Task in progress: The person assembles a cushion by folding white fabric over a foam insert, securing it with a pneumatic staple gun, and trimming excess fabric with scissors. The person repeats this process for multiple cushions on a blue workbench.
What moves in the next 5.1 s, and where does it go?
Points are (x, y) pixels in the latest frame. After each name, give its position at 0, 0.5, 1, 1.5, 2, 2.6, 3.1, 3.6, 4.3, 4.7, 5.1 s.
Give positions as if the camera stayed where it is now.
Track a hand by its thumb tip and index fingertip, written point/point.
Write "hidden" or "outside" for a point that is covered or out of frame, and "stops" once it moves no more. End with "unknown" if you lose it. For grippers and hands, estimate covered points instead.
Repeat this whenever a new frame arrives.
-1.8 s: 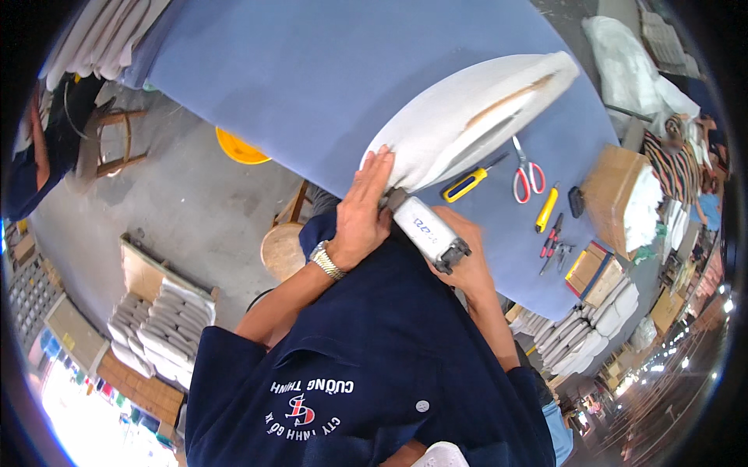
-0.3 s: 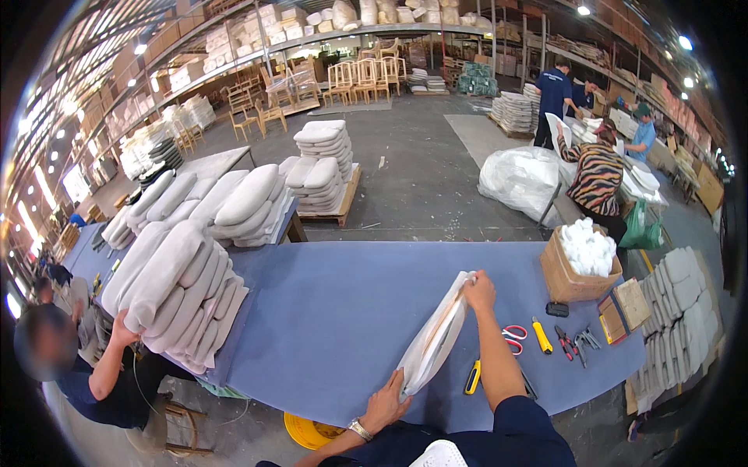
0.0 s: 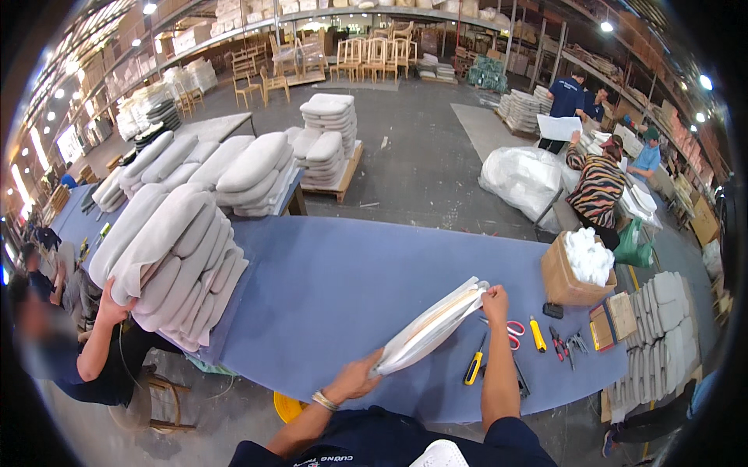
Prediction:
white fabric-covered cushion: (430, 326) (364, 386) (367, 386) (376, 387) (380, 384) (384, 382) (380, 378) (390, 374) (388, 374) stops
silver pneumatic staple gun: (519, 381) (519, 381) (519, 381) (519, 381) (519, 381) (519, 381) (519, 381) (519, 381) (497, 375) (456, 382) (448, 387)
left hand: (377, 379)/(376, 352) (289, 410)/(297, 398) (397, 358)/(405, 357) (420, 365)/(427, 358) (424, 360)/(428, 356) (459, 345)/(462, 337) (419, 361)/(420, 348) (420, 369)/(424, 345) (425, 372)/(425, 349) (422, 374)/(426, 349) (415, 377)/(427, 350)
right hand: (477, 295)/(481, 293) (435, 357)/(436, 360) (425, 379)/(430, 369) (425, 376)/(423, 379) (426, 373)/(420, 380) (424, 372)/(418, 381) (421, 369)/(414, 372) (420, 373)/(410, 372) (488, 387)/(501, 372) (444, 394)/(459, 365) (435, 397)/(446, 374)

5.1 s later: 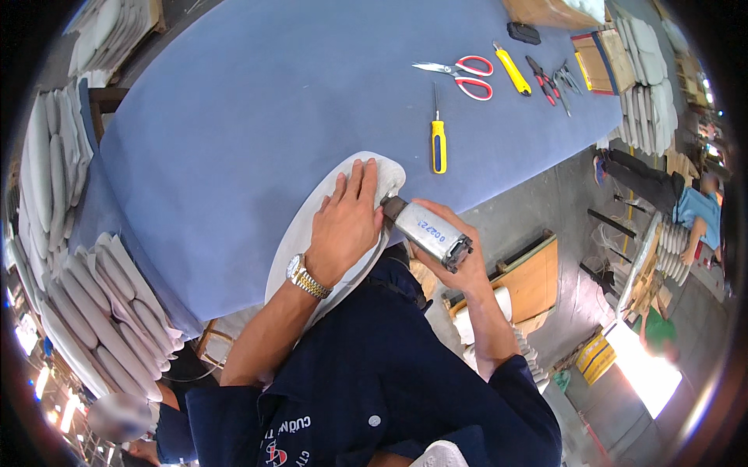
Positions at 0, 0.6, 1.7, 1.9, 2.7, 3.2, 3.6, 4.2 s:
white fabric-covered cushion: (327, 239) (326, 224) (325, 246) (329, 245) (329, 233) (328, 234) (328, 247) (329, 247)
silver pneumatic staple gun: (428, 232) (419, 226) (417, 219) (417, 229) (417, 234) (413, 241) (418, 237) (412, 249)
left hand: (372, 212)/(368, 160) (374, 215)/(370, 161) (372, 207)/(356, 161) (366, 213)/(344, 168) (363, 225)/(348, 173) (362, 227)/(351, 175) (372, 222)/(365, 170) (366, 231)/(348, 183)
right hand: (415, 247)/(415, 203) (409, 249)/(410, 200) (402, 231)/(406, 192) (402, 239)/(407, 196) (405, 247)/(405, 205) (404, 256)/(402, 211) (405, 248)/(407, 210) (395, 254)/(402, 216)

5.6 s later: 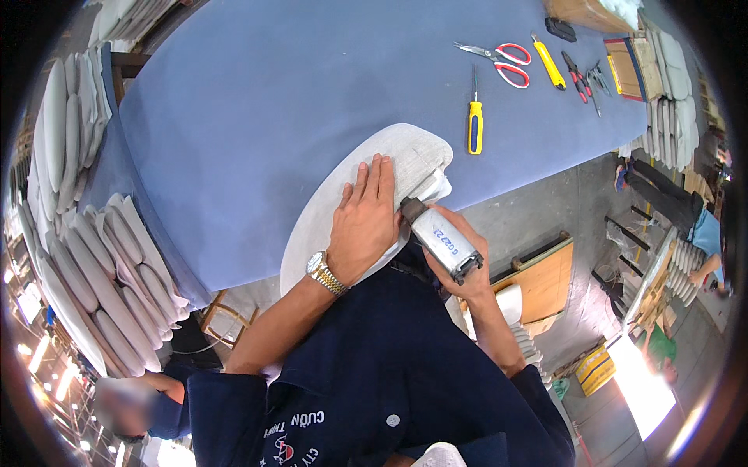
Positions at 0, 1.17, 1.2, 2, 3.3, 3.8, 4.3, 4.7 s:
silver pneumatic staple gun: (443, 239) (447, 212) (447, 210) (446, 228) (442, 223) (440, 233) (434, 234) (430, 244)
left hand: (392, 213)/(383, 160) (373, 157)/(371, 128) (374, 158)/(372, 132) (390, 206)/(371, 151) (375, 182)/(372, 147) (385, 214)/(362, 163) (384, 215)/(361, 165) (381, 220)/(365, 168)
right hand: (427, 248)/(433, 208) (430, 226)/(438, 188) (430, 225)/(438, 187) (428, 237)/(436, 198) (423, 233)/(430, 198) (421, 243)/(429, 204) (418, 250)/(422, 205) (417, 255)/(417, 214)

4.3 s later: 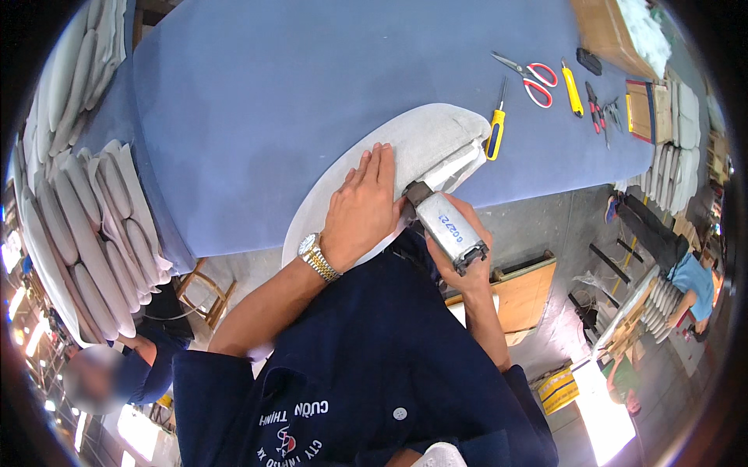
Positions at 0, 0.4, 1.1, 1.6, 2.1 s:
silver pneumatic staple gun: (448, 226) (442, 236) (442, 231) (438, 242) (434, 247)
left hand: (397, 200)/(384, 146) (392, 205)/(388, 150) (393, 211)/(384, 155) (383, 215)/(370, 161) (381, 216)/(372, 159)
right hand: (429, 239)/(441, 196) (427, 244)/(435, 204) (422, 235)/(436, 201) (420, 250)/(430, 210) (418, 252)/(426, 215)

